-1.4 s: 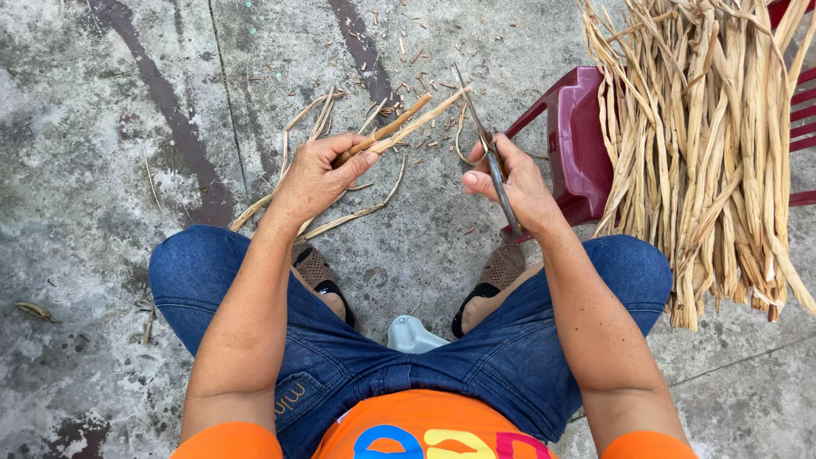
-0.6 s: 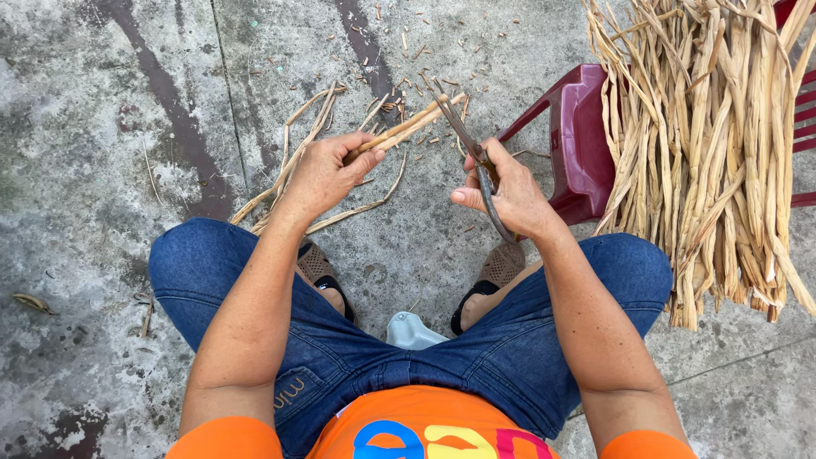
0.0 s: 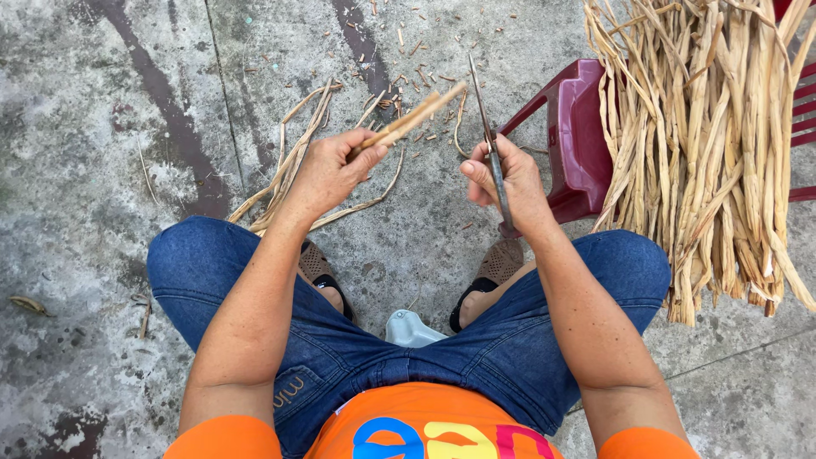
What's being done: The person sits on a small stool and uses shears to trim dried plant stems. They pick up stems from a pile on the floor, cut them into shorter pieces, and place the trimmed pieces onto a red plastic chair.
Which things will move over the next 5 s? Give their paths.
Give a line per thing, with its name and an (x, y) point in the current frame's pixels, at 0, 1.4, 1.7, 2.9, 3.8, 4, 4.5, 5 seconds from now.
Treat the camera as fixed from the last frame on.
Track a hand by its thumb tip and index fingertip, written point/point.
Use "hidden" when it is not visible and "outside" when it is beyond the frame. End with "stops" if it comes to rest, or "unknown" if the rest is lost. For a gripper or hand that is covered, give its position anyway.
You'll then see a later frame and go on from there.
metal shears: (492, 147) (753, 121) (757, 127) (512, 141) (514, 134) (516, 122) (459, 153) (468, 150)
small bunch of dried stems: hidden hidden hidden (306, 215) (308, 177) (308, 146) (322, 110) (345, 101)
left hand: (382, 151)/(385, 144) (328, 106)/(330, 91) (328, 100)/(324, 82) (312, 214)/(305, 202) (320, 177)/(311, 169) (323, 140)/(324, 132) (289, 67)/(289, 41) (318, 69)/(310, 43)
right hand: (462, 166)/(471, 166) (726, 146)/(780, 116) (723, 142)/(780, 108) (506, 168)/(513, 130) (508, 167)/(518, 124) (505, 157)/(517, 123) (440, 158)/(437, 154) (462, 145)/(443, 149)

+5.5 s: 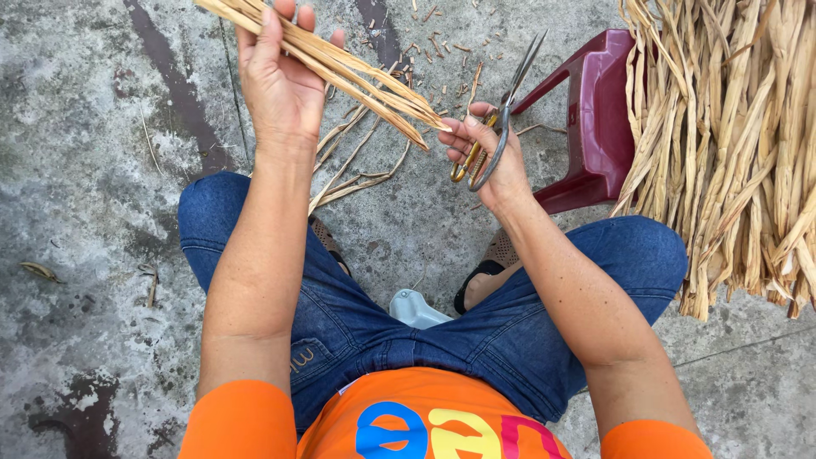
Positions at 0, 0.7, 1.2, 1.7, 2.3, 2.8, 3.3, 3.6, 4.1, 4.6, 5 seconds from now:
metal shears: (502, 115) (419, 198) (410, 211) (502, 141) (634, 99) (511, 125) (520, 120) (513, 122) (517, 126) (494, 134) (471, 160)
small bunch of dried stems: (325, 61) (340, 67) (310, 72) (273, 82) (274, 92) (346, 117) (350, 115) (359, 125) (356, 119) (366, 127) (360, 100)
left hand: (265, 14)/outside (336, 35)/(343, 22) (309, 25)/(315, 17) (281, 30)/(281, 21) (297, 50)/(294, 38) (386, 113)/(387, 98) (387, 113)/(384, 100) (393, 128)/(390, 115) (392, 118)/(388, 104) (401, 131)/(400, 115) (370, 77)/(382, 80)
right hand: (474, 119)/(474, 110) (402, 205)/(408, 195) (410, 243)/(412, 209) (484, 181)/(501, 144) (591, 107)/(612, 91) (490, 154)/(491, 126) (490, 144)/(502, 124) (477, 152)/(502, 113) (488, 140)/(496, 131) (467, 151)/(476, 144) (435, 174)/(449, 133)

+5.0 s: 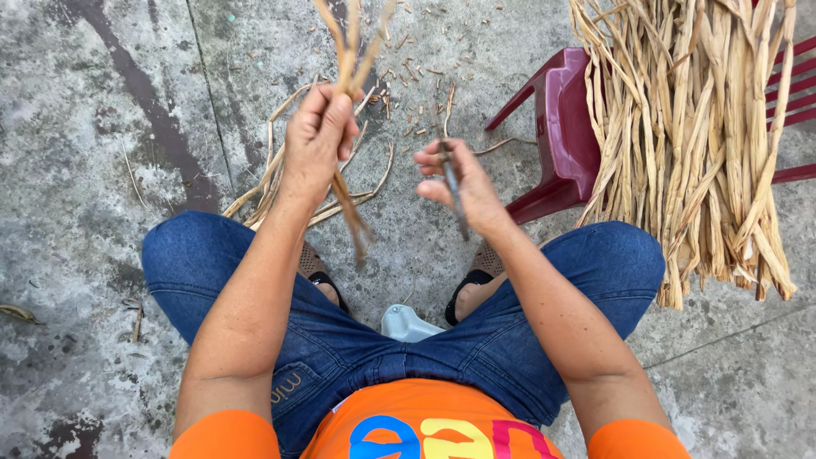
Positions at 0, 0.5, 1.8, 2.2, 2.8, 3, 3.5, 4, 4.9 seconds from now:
metal shears: (447, 172) (403, 186) hidden hidden (508, 138) (501, 136) (493, 122) (500, 105) (462, 124)
small bunch of dried stems: (338, 121) (330, 136) hidden hidden hidden hidden hidden hidden hidden
small bunch of dried stems: hidden hidden (311, 219) (311, 219) (310, 220) (314, 203) (351, 101) (444, 155) (408, 144)
left hand: (346, 100)/(358, 102) (271, 61)/(294, 50) (262, 92)/(263, 93) (294, 200)/(292, 195) (315, 202)/(313, 202) (325, 196)/(318, 190) (365, 91)/(361, 83) (436, 178)/(440, 179) (399, 129)/(408, 128)
right hand: (414, 188)/(425, 149) (384, 213)/(390, 180) unknown

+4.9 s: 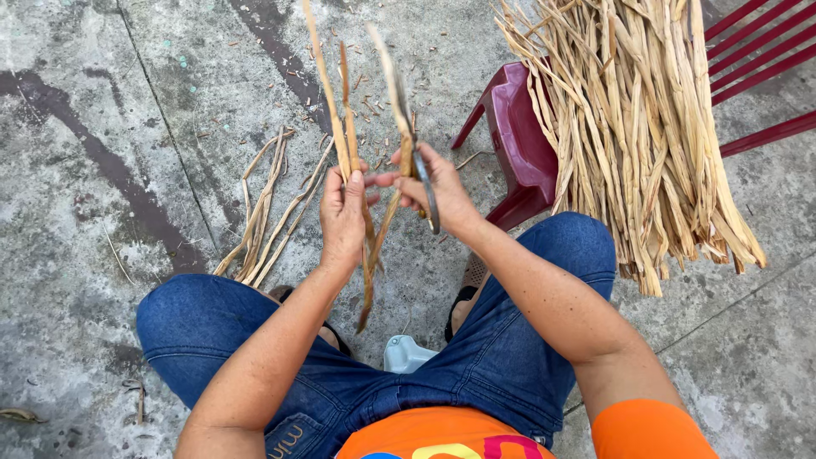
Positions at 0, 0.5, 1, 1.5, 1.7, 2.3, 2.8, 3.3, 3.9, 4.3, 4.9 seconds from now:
metal shears: (417, 156) (409, 166) (400, 174) (430, 167) (470, 135) (449, 154) (458, 155) (448, 157) (463, 150) (481, 134) (490, 126)
small bunch of dried stems: (367, 185) (381, 172) (379, 173) (334, 151) (312, 157) (332, 181) (304, 175) (295, 185) (303, 193) (319, 207) (304, 194)
left hand: (356, 172)/(367, 168) (380, 172)/(393, 160) (397, 171)/(398, 166) (342, 141)/(356, 131) (328, 140)/(339, 128) (358, 176)/(361, 175) (324, 170)/(336, 163) (321, 181)/(338, 176) (330, 189)/(339, 189) (340, 211)/(344, 210) (324, 195)/(331, 195)
right hand: (395, 180)/(395, 161) (384, 194)/(388, 172) (378, 209)/(379, 178) (407, 179)/(411, 155) (445, 155)/(449, 129) (423, 176)/(431, 156) (437, 164)/(439, 159) (430, 168)/(430, 162) (433, 169)/(444, 146) (450, 156)/(468, 125) (461, 143)/(472, 135)

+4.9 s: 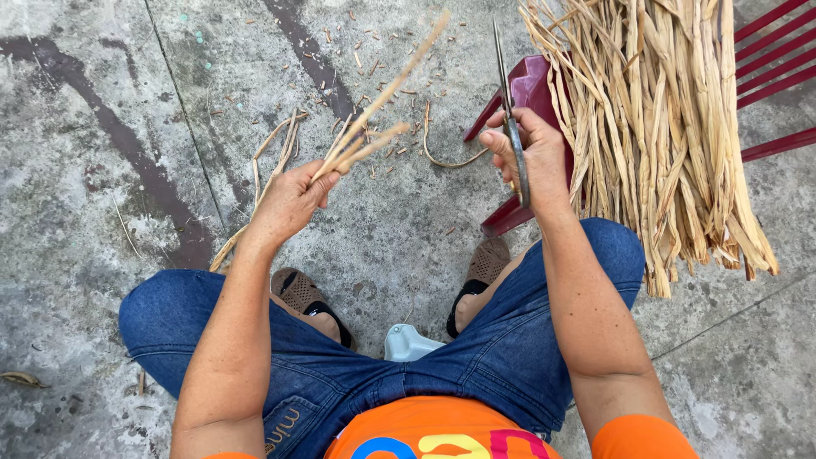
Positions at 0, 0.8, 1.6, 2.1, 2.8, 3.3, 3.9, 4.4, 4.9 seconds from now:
metal shears: (510, 117) (386, 199) (619, 88) (695, 93) (778, 76) (513, 113) (513, 130) (491, 134) (469, 117)
small bunch of dried stems: (319, 175) (311, 141) (591, 109) (694, 110) hidden hidden hidden hidden hidden
small bunch of dried stems: hidden hidden hidden hidden (267, 216) (267, 216) (269, 222) (285, 201) (381, 135)
left hand: (338, 178)/(344, 178) (286, 110)/(307, 96) (337, 122)/(347, 108) (327, 144)/(331, 133) (250, 144)/(247, 140) (266, 214)/(251, 209) (295, 236)/(265, 218) (304, 210)/(294, 204) (400, 134)/(401, 141)
right hand: (480, 133)/(491, 125) (370, 224)/(371, 198) (629, 66)/(581, 95) (676, 119)/(705, 90) (741, 66)/(761, 52) (498, 142)/(508, 109) (503, 158)/(512, 123) (485, 165)/(493, 128) (446, 137)/(459, 113)

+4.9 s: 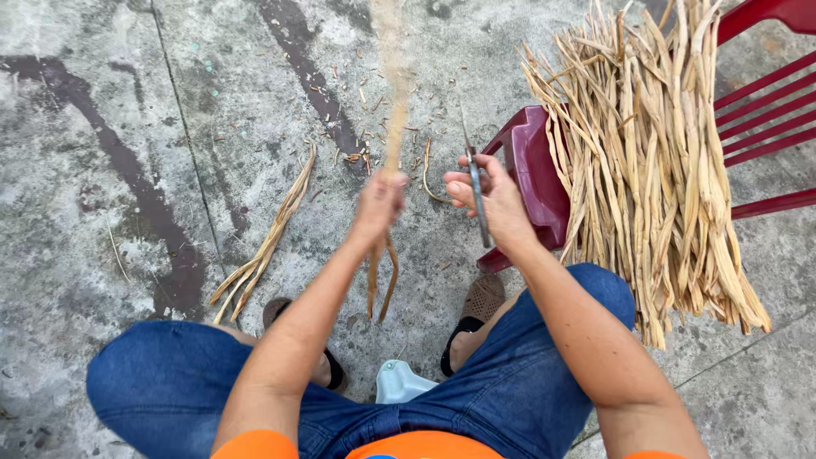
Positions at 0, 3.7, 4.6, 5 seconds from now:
metal shears: (473, 166) (492, 137) (434, 186) (432, 184)
small bunch of dried stems: (388, 179) (474, 169) (407, 210) (385, 191)
left hand: (405, 176)/(405, 182) outside (423, 191)/(427, 177) (388, 169)/(398, 161)
right hand: (450, 183)/(463, 160) (462, 158)/(477, 137) (411, 217)/(413, 187) (413, 212)/(417, 185)

